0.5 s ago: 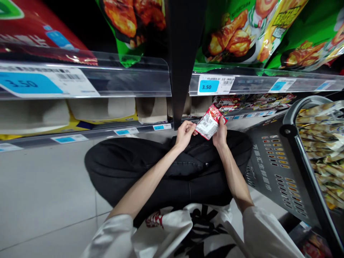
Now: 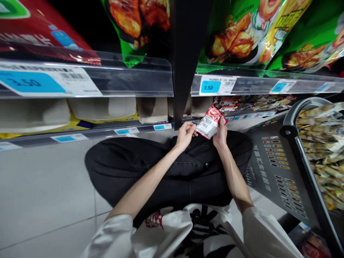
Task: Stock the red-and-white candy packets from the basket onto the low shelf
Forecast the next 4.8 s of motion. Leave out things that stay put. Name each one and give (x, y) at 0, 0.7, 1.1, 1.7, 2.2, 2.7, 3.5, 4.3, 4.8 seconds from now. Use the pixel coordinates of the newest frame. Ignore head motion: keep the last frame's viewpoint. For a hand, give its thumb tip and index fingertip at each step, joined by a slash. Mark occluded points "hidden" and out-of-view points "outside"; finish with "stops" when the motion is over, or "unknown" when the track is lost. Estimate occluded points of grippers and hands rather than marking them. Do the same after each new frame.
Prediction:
left hand: (197, 124)/(194, 127) (197, 127)/(195, 128) (196, 126)/(195, 127) (198, 127)/(196, 128) (196, 126)/(196, 129) (196, 126)/(195, 128) (196, 127)/(195, 128) (193, 132)/(196, 125) (196, 134)/(206, 126)
right hand: (222, 116)/(217, 117) (222, 116)/(216, 117) (222, 118)/(217, 118) (223, 118)/(218, 118) (223, 118)/(219, 118) (222, 118)/(217, 117) (221, 117)/(217, 117) (223, 118)/(218, 118) (216, 117)/(209, 117)

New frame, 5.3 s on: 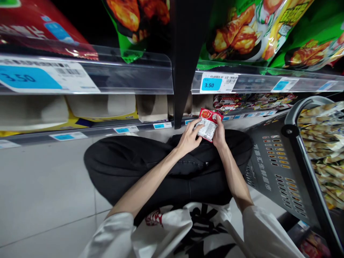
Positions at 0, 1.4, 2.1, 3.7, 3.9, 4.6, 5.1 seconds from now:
red-and-white candy packet: (208, 124) (206, 121) (206, 121) (202, 131) (214, 128) (216, 130) (217, 125)
left hand: (199, 135)/(206, 126) (208, 137)/(207, 134) (208, 139)/(207, 135) (207, 121)/(206, 121) (208, 120)/(206, 120) (220, 128)/(218, 125) (215, 116)/(214, 117)

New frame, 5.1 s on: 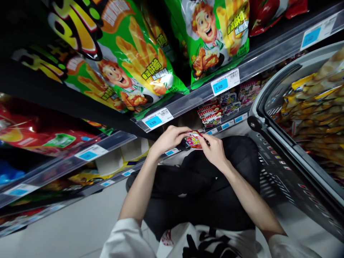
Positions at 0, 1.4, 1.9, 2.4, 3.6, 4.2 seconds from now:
right hand: (199, 137)/(197, 138) (199, 139)/(195, 140) (198, 140)/(193, 141) (197, 142)/(192, 142) (196, 156)/(196, 152) (197, 156)/(199, 152)

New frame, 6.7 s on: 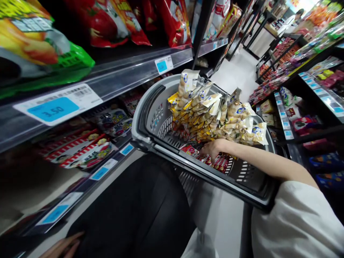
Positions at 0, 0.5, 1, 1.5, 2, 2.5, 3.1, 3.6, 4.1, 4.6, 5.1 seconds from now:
red-and-white candy packet: hidden hidden hidden (188, 130) (173, 168) outside outside (57, 233) (54, 221) stops
right hand: (216, 163)/(208, 155) (205, 158)/(203, 158) (207, 150)/(203, 152) (185, 134)/(191, 132) unknown

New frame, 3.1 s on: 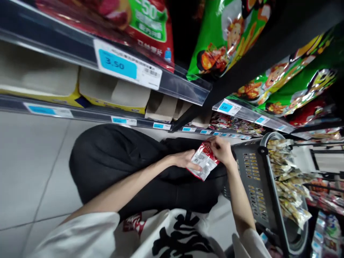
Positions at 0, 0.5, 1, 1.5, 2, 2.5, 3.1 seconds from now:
red-and-white candy packet: (204, 161) (198, 142) (201, 138) stops
left hand: (201, 170)/(202, 165) (200, 153)/(199, 145) (199, 152)/(195, 140) stops
right hand: (210, 143)/(213, 147) (206, 132)/(200, 135) (207, 131)/(203, 132) (209, 129)/(203, 130) stops

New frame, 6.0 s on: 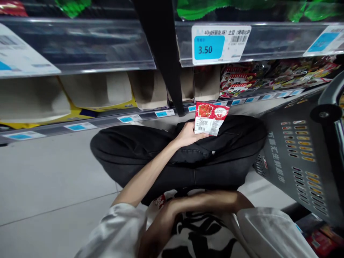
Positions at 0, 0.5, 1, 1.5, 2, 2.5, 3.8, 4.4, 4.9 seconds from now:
left hand: (208, 136)/(208, 127) (208, 136)/(208, 128) (208, 136)/(208, 127) (207, 129)/(209, 124) (209, 128)/(202, 108) (202, 128)/(205, 117) (210, 135)/(209, 127) (212, 145)/(212, 135) (211, 145)/(212, 135)

